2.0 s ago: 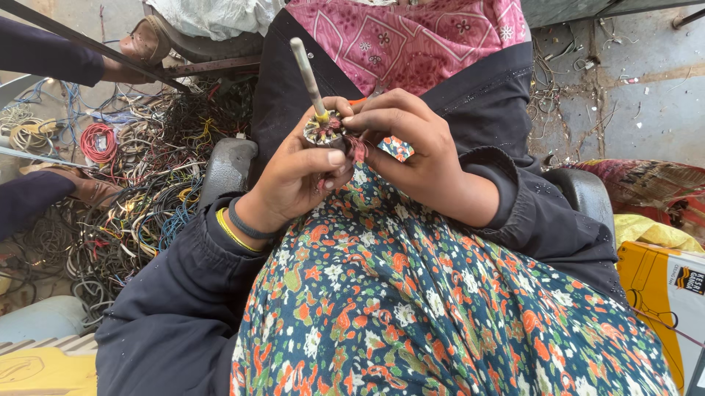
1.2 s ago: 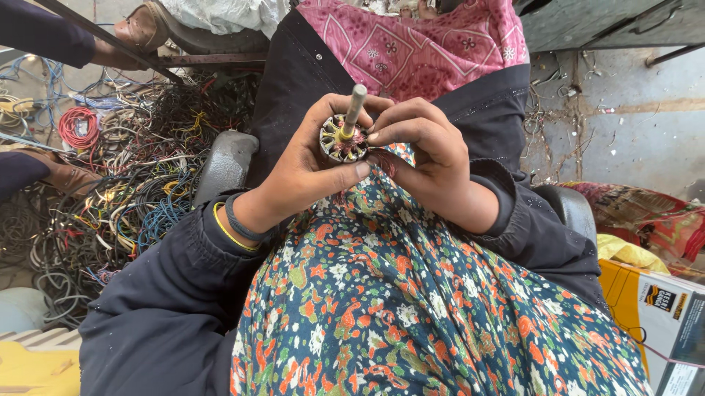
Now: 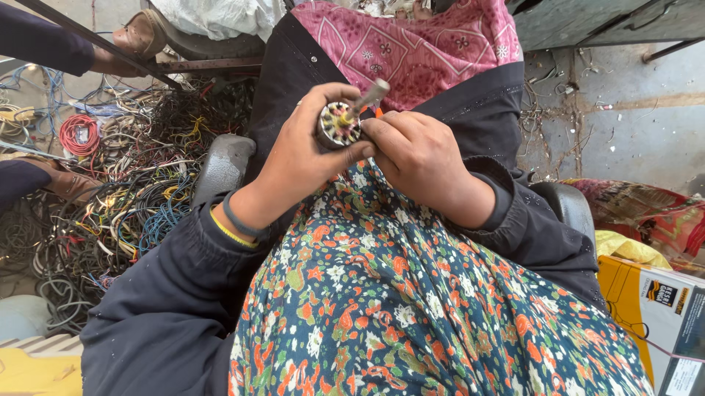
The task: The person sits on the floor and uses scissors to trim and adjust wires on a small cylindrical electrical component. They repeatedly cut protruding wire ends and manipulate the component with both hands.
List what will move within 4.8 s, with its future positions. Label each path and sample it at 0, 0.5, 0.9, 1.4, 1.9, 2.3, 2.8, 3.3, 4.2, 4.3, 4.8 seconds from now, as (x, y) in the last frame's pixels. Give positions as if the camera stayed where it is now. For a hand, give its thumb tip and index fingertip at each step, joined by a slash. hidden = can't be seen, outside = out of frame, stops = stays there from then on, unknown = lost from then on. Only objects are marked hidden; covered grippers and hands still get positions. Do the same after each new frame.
small motor armature with metal shaft: (340, 123) (336, 109) (328, 124) (322, 123) (298, 116) (299, 121) (296, 101) (304, 97) (286, 132) stops
bundle of reddish copper wire: hidden hidden hidden (339, 155) (351, 171) (346, 157) (369, 125) (335, 151) (342, 127) (351, 130) (351, 130)
left hand: (368, 149)/(349, 97) (348, 116)/(353, 103) (360, 138)/(356, 116) (347, 111)/(349, 109) (321, 136)/(314, 138) (304, 94)/(317, 117) (287, 66)/(304, 84) (324, 89)/(316, 79) (316, 104)/(316, 75) (345, 137)/(327, 72) (342, 129)/(341, 113)
right hand: (371, 148)/(367, 124) (365, 129)/(365, 117) (361, 149)/(357, 131) (354, 137)/(357, 134) (366, 166)/(362, 154) (356, 137)/(355, 128) (361, 101)/(352, 103) (333, 140)/(326, 136) (352, 113)/(347, 104) (352, 121)/(343, 107) (354, 124)/(344, 113)

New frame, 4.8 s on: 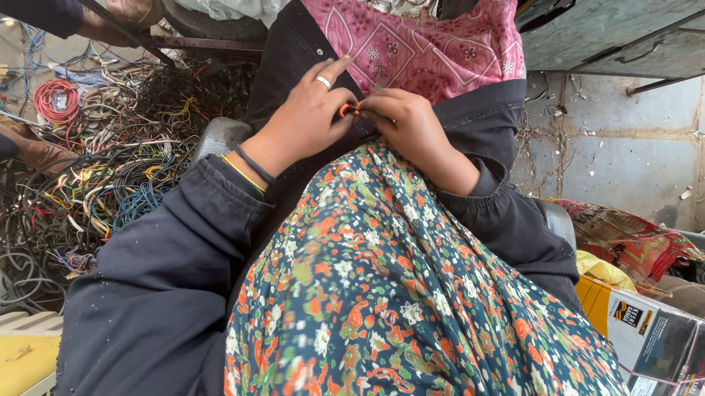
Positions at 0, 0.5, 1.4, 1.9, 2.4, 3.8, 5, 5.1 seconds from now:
left hand: (351, 117)/(352, 101) (353, 117)/(368, 92) (345, 100)/(342, 121) (356, 110)/(347, 131) (360, 131)/(343, 130) (354, 112)/(356, 127) (358, 130)/(349, 122) (357, 130)/(356, 120)
right hand: (366, 113)/(357, 101) (365, 114)/(359, 102) (366, 133)/(359, 93) (373, 125)/(361, 105) (372, 116)/(368, 134) (364, 136)/(368, 98) (384, 119)/(384, 139) (389, 119)/(391, 139)

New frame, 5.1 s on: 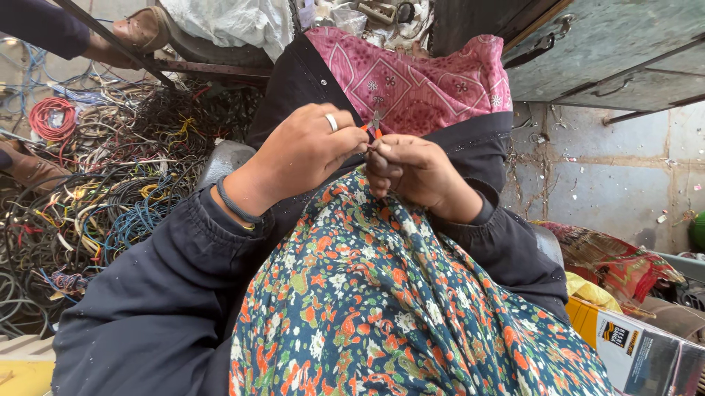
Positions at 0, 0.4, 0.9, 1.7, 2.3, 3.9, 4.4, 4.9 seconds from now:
small motor armature with metal shaft: hidden hidden hidden hidden hidden (318, 111) (312, 113) (315, 90)
bundle of reddish copper wire: (369, 151) (369, 131) (344, 109) (365, 137) (374, 145) hidden hidden hidden
left hand: (359, 153)/(359, 144) (357, 133)/(366, 122) (347, 121)/(355, 113) (352, 141)/(358, 138) (359, 150)/(369, 146) (316, 138)/(310, 106) (309, 134)/(305, 110) (303, 79)/(316, 75)
right hand: (388, 143)/(390, 162) (407, 123)/(379, 127) (368, 141)/(371, 126) (386, 161)/(372, 143) (391, 148)/(389, 136) outside unknown

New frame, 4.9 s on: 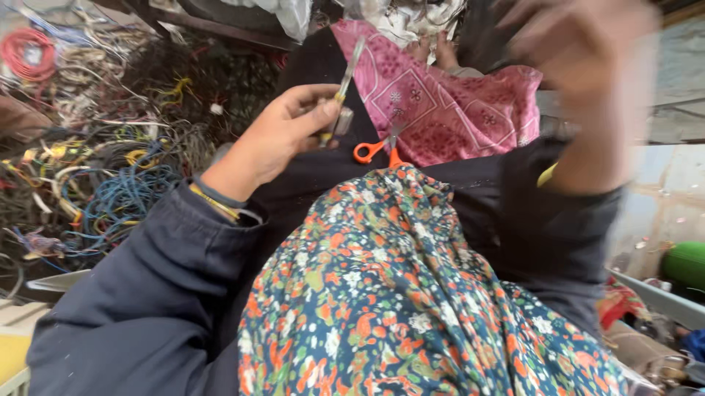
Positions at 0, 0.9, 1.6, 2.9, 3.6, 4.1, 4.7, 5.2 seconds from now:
small motor armature with metal shaft: (337, 116) (366, 143) (339, 162) (348, 175) (342, 180) (348, 182) (336, 202) (330, 183)
small orange-handled scissors: (389, 143) (400, 136) (377, 161) (395, 231) (395, 232) (387, 227) (387, 216) (380, 205)
left hand: (327, 104)/(339, 95) (371, 171)/(377, 109) (369, 177)/(366, 156) (368, 190)/(361, 109) (360, 186)/(353, 118) (362, 187)/(376, 134) (374, 223)/(383, 164) (370, 190)/(353, 176)
right hand: (526, 39)/outside (413, 152)/(408, 133) (420, 170)/(381, 166) (430, 305)/(372, 269) (414, 295)/(380, 259) (401, 286)/(375, 250) (394, 264)/(389, 226) (378, 249)/(385, 211)

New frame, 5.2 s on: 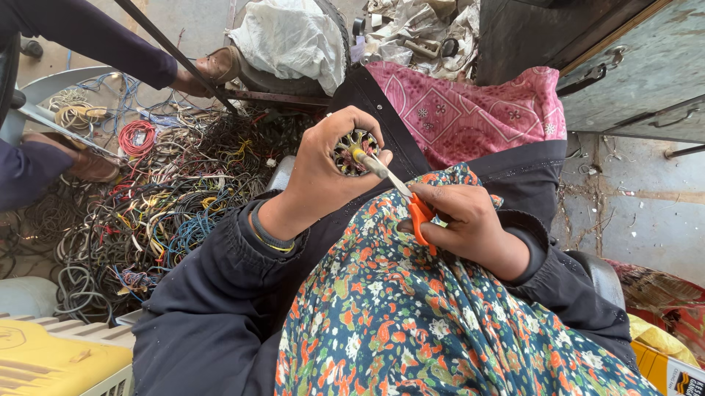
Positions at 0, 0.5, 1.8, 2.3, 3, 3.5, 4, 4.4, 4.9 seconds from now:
small motor armature with metal shaft: (356, 153) (366, 142) (371, 117) (365, 123) (367, 148) (369, 153) (371, 150) (367, 148) (365, 145)
small orange-handled scissors: (411, 199) (418, 204) (452, 182) (419, 210) (424, 207) (426, 205) (414, 199) (413, 199) (420, 198)
left hand: (391, 157)/(374, 143) (393, 175)/(380, 118) (360, 105)/(385, 116) (391, 146)/(378, 96) (398, 171)/(392, 129) (391, 167)/(394, 136) (395, 156)/(387, 136) (399, 169)/(391, 142) (392, 157)/(387, 136)
right hand: (409, 227)/(410, 187) (424, 242)/(409, 213) (456, 233)/(430, 218) (418, 255)/(413, 201) (433, 236)/(418, 186) (437, 235)/(421, 184) (422, 229)/(408, 176) (424, 230)/(403, 180) (427, 234)/(415, 182)

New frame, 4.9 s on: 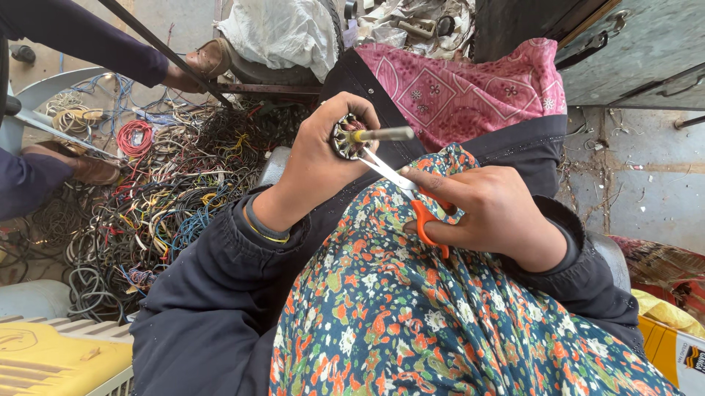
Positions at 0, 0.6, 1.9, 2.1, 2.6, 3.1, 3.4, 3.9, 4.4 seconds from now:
small motor armature with metal shaft: (350, 136) (354, 141) (359, 157) (360, 156) (356, 151) (358, 144) (355, 155) (331, 128) (356, 147)
small orange-handled scissors: (411, 188) (406, 187) (423, 205) (420, 207) (410, 185) (413, 185) (413, 188) (416, 191) (421, 203)
left hand: (379, 147)/(372, 126) (365, 145)/(362, 121) (366, 145)/(372, 132) (369, 148)/(371, 132) (382, 159)/(372, 133) (386, 159)/(379, 134) (373, 152)/(369, 132) (372, 150)/(356, 118) (378, 183)/(382, 142)
right hand: (420, 224)/(405, 171) (418, 219)/(400, 167) (431, 248)/(406, 197) (426, 250)/(403, 197) (409, 212)/(397, 163) (421, 211)/(403, 168) (432, 209)/(403, 170) (423, 221)/(406, 170) (443, 231)/(411, 182)

